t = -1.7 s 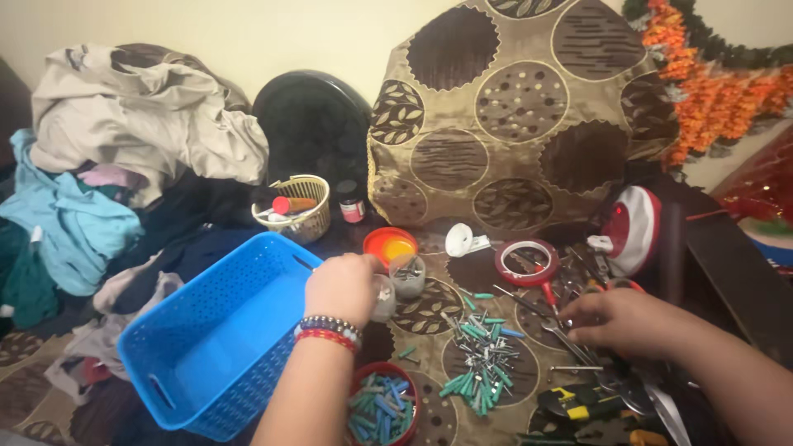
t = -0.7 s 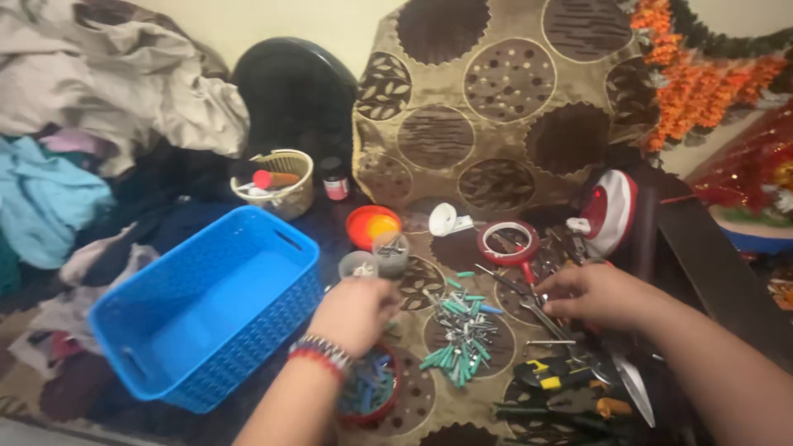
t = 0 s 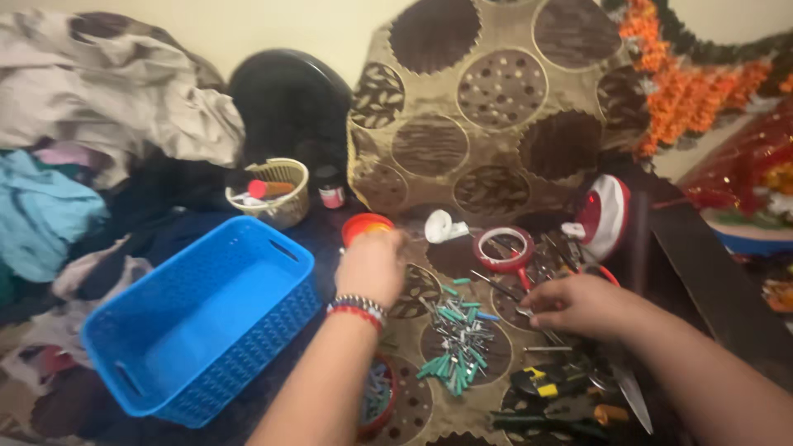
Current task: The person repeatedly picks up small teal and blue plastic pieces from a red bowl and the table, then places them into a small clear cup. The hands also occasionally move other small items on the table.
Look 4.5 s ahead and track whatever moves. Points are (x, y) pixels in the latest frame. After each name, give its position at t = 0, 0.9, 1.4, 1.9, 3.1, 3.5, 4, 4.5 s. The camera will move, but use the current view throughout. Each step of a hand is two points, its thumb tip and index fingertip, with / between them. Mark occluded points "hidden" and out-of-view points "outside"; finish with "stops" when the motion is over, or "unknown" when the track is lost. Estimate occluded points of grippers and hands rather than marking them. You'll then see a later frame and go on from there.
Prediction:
red bowl of teal and blue wall plugs: (374, 394) (374, 394) (374, 382) (367, 374) (364, 363) (361, 348) (370, 341) (364, 343)
left hand: (396, 254)/(401, 246) (387, 322)/(394, 312) (380, 437)/(371, 330) (366, 407)/(346, 314) (361, 418)/(346, 327) (368, 397)/(345, 304) (353, 345)/(347, 312) (348, 334)/(341, 302)
right hand: (528, 325)/(524, 308) (515, 324)/(503, 302) (495, 323)/(489, 298) (400, 348)/(400, 329) (404, 334)/(398, 323) (404, 303)/(409, 291) (431, 315)/(438, 303) (420, 295)/(424, 287)

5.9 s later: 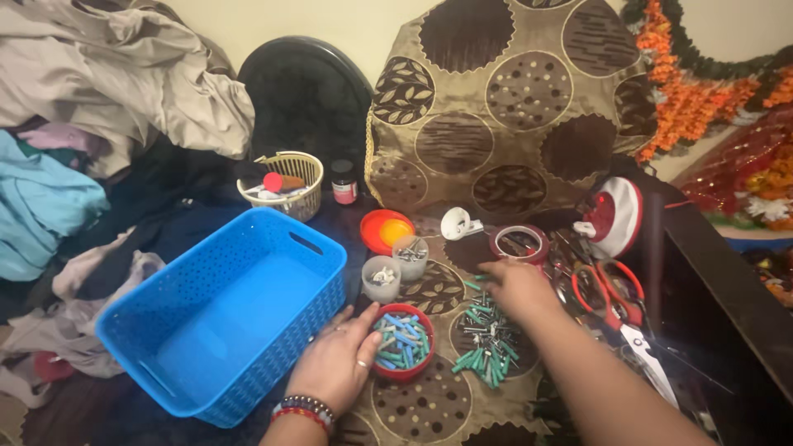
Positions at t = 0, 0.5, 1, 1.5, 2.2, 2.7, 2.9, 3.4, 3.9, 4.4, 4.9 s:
small metal screw: hidden hidden hidden hidden (454, 312) (419, 230) hidden hidden hidden hidden hidden
small metal screw: hidden hidden hidden hidden hidden hidden hidden (454, 314) (429, 238) hidden hidden
right hand: (489, 286)/(484, 266) (474, 293)/(477, 279) (430, 302)/(428, 288) (474, 333)/(477, 325) (458, 318)/(459, 311) (427, 237)/(425, 229) (427, 244)/(425, 225) (461, 327)/(457, 315) (439, 249)/(441, 244) (468, 336)/(470, 324) (460, 297)/(459, 293)

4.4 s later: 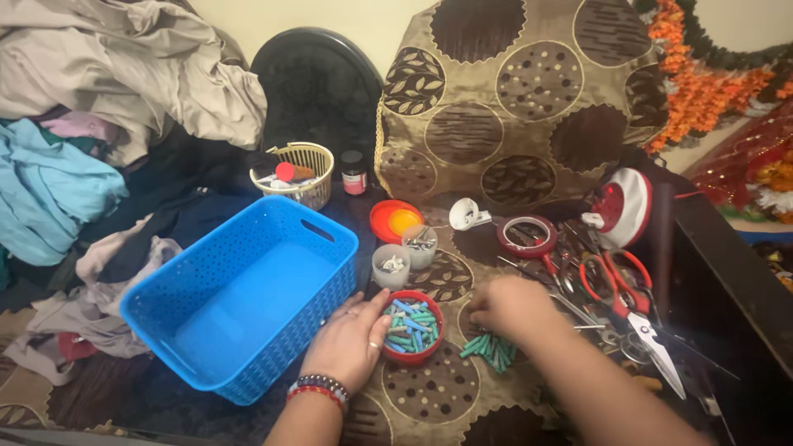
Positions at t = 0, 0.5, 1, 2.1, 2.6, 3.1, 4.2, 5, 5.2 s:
small metal screw: hidden (464, 285) (433, 230) hidden hidden hidden hidden hidden hidden
right hand: (477, 323)/(478, 311) (469, 284)/(468, 281) (441, 231)/(443, 230) (496, 264)/(499, 260) (474, 265)/(470, 258) (464, 300)/(466, 288) (457, 294)/(458, 287) (498, 281)/(493, 267) (492, 293)/(487, 278)

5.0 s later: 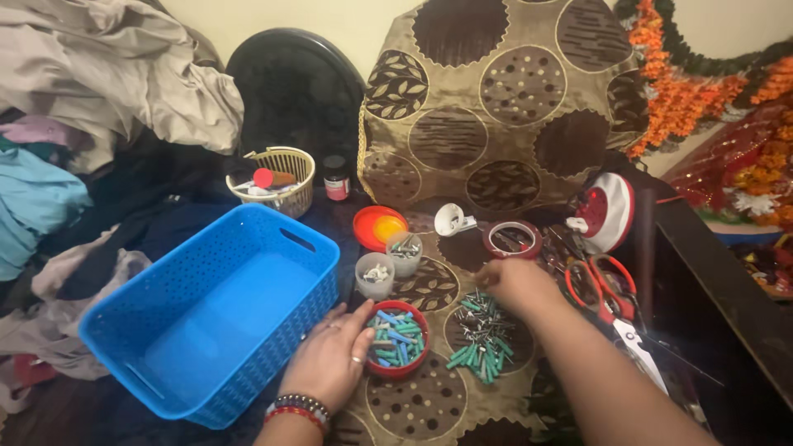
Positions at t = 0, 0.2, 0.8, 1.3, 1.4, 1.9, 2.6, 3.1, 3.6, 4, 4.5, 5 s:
small metal screw: hidden hidden (460, 289) (413, 240) (408, 239) (398, 245) hidden hidden hidden hidden hidden hidden
small metal screw: hidden hidden hidden hidden hidden hidden hidden hidden hidden (461, 290) (421, 237) hidden
right hand: (483, 291)/(477, 278) (477, 304)/(472, 288) (471, 296)/(477, 288) (419, 244)/(423, 240) (414, 237)/(417, 230) (409, 248)/(405, 242) (398, 255)/(394, 257) (407, 228)/(409, 224) (430, 264)/(429, 263) (464, 297)/(463, 277) (432, 244)/(435, 237) (462, 312)/(472, 300)

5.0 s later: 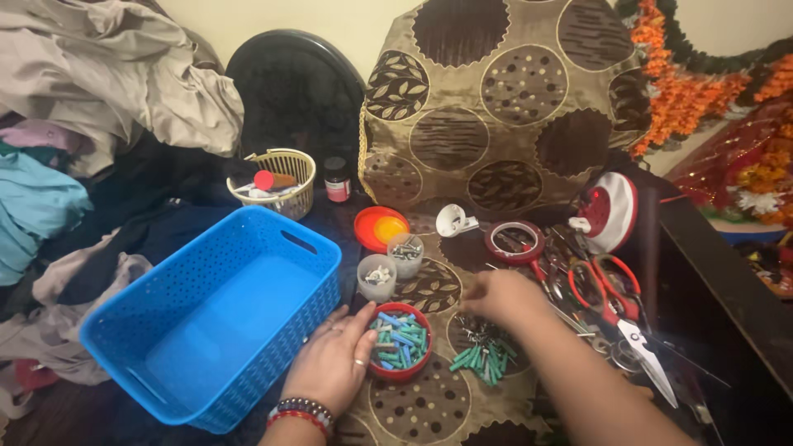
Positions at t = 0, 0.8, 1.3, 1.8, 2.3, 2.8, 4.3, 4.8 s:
small metal screw: hidden (457, 286) (446, 287) (421, 273) (396, 244) hidden hidden hidden
right hand: (464, 313)/(474, 300) (466, 282)/(454, 278) (453, 283)/(445, 282) (430, 279)/(424, 274) (412, 242)/(404, 236) (429, 321)/(446, 306) (460, 301)/(458, 288) (437, 296)/(438, 291)

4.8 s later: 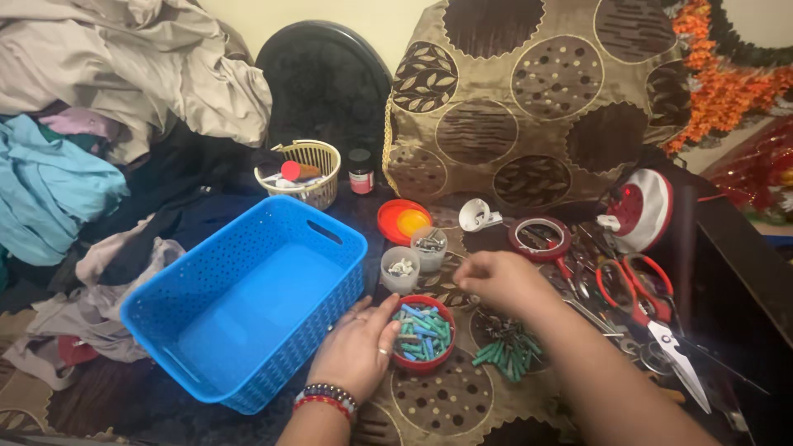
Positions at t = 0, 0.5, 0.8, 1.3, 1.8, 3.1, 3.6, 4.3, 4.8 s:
small metal screw: hidden hidden hidden (470, 301) (418, 238) hidden hidden hidden hidden
small metal screw: hidden hidden hidden hidden hidden hidden (472, 307) (421, 239) hidden
right hand: (463, 292)/(463, 286) (472, 312)/(475, 306) (470, 287)/(472, 279) (475, 312)/(477, 300) (434, 247)/(434, 242) (486, 295)/(488, 286) (481, 309)/(487, 299) (435, 240)/(435, 240) (480, 248)/(480, 238)

